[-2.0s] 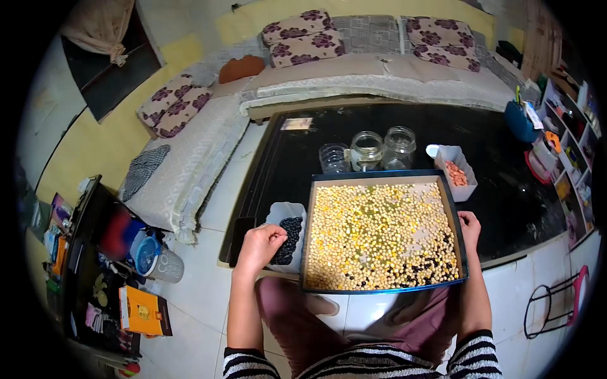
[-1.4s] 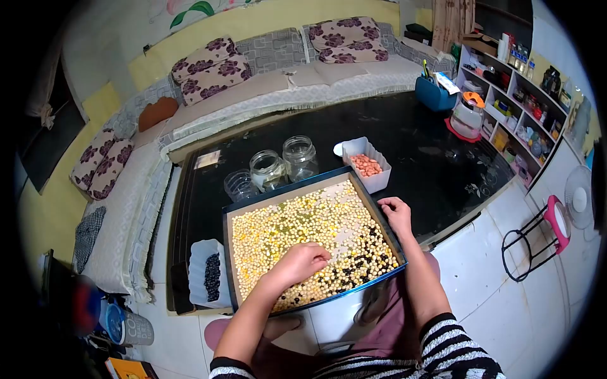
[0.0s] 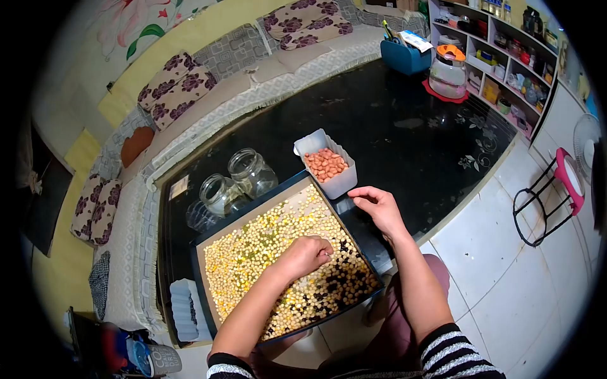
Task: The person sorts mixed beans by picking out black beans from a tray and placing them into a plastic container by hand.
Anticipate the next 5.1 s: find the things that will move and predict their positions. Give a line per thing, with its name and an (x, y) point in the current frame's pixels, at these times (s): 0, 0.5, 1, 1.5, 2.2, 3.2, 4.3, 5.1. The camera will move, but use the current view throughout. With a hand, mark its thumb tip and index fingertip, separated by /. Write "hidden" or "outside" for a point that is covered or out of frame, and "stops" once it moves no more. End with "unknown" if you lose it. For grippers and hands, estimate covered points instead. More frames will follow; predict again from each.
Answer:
pinch of black beans: (327, 253) (288, 256) (178, 311) hidden hidden hidden hidden hidden
left hand: (330, 258)/(330, 252) (295, 259)/(292, 256) (180, 313)/(180, 310) (189, 297)/(189, 292) (343, 246)/(346, 238) (339, 261)/(334, 222) (307, 248)/(308, 237) (301, 245)/(298, 243)
right hand: (354, 200)/(350, 194) (353, 205)/(348, 199) (349, 205)/(348, 201) (349, 209)/(348, 203) (361, 207)/(361, 201) (362, 212)/(364, 206) stops

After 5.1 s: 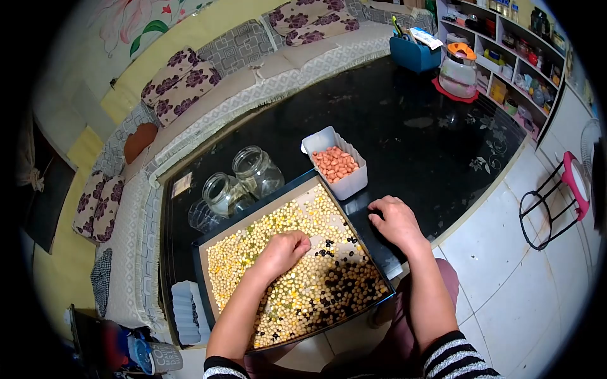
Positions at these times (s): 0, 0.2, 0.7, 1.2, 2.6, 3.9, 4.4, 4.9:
pinch of black beans: hidden (312, 249) (305, 256) (184, 298) hidden hidden hidden hidden
pinch of black beans: hidden hidden hidden hidden (319, 249) (305, 252) (198, 304) (183, 317)
left hand: (308, 248)/(305, 245) (314, 252)/(314, 246) (306, 259)/(303, 256) (183, 301)/(179, 299) (319, 253)/(318, 248) (309, 256)/(308, 252) (201, 307)/(200, 302) (184, 319)/(184, 315)
right hand: (373, 216)/(374, 209) (373, 216)/(373, 210) (370, 217)/(370, 210) (366, 216)/(366, 209) (361, 224)/(362, 214) (360, 223)/(362, 213) (365, 216)/(364, 208) (363, 208)/(366, 201)

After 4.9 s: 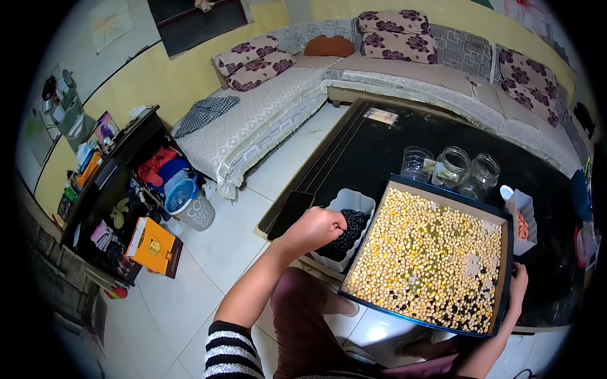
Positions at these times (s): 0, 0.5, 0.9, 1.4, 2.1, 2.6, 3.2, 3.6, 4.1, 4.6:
pinch of black beans: hidden hidden hidden hidden (486, 269) (483, 273) (481, 274) (453, 256) (327, 227) hidden
left hand: (340, 230)/(342, 226) (371, 236)/(371, 231) (466, 267)/(465, 265) (477, 275)/(478, 275) (487, 267)/(488, 265) (481, 275)/(483, 270) (480, 274)/(480, 272) (456, 262)/(456, 260) (332, 231)/(334, 228) (349, 227)/(353, 220)

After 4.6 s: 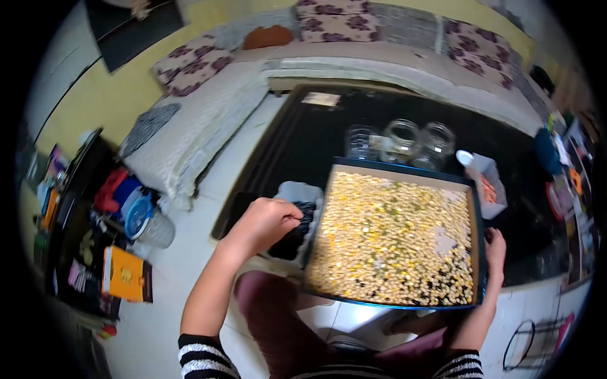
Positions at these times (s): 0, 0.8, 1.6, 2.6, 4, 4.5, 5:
pinch of black beans: hidden (460, 239) (456, 245) (418, 219) hidden hidden hidden
left hand: (296, 223)/(299, 215) (460, 243)/(461, 239) (454, 245)/(454, 244) (415, 219)/(418, 216) (429, 241)/(429, 239) (457, 257)/(459, 253) (454, 254)/(453, 250)

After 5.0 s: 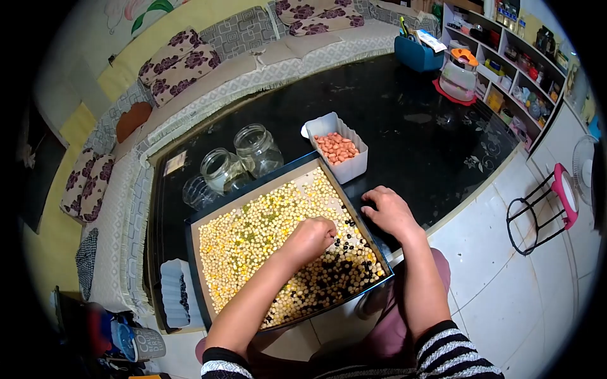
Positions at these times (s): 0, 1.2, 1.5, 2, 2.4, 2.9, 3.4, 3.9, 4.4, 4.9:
pinch of black beans: (334, 236) (327, 238) (332, 241) (334, 239) (338, 243) (287, 242) (164, 293) hidden hidden hidden
left hand: (332, 239)/(330, 234) (329, 241)/(330, 239) (329, 242)/(329, 241) (336, 241)/(335, 240) (337, 246)/(338, 242) (289, 248)/(291, 243) (170, 295)/(167, 291) (166, 290)/(164, 288) (287, 252)/(285, 250) (341, 210)/(343, 204)

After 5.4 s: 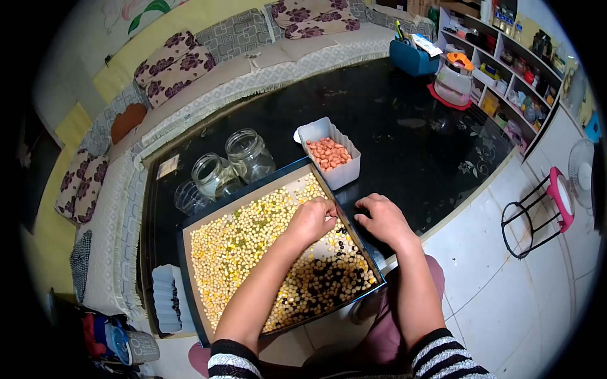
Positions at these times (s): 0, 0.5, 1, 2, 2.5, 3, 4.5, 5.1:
pinch of black beans: (330, 216) (339, 228) (337, 232) (330, 227) (323, 228) (323, 227) (162, 304) hidden
left hand: (331, 219)/(331, 214) (337, 230)/(339, 227) (337, 236)/(336, 231) (333, 231)/(332, 226) (325, 234)/(325, 224) (325, 233)/(323, 228) (167, 306)/(165, 303) (259, 264)/(257, 262)

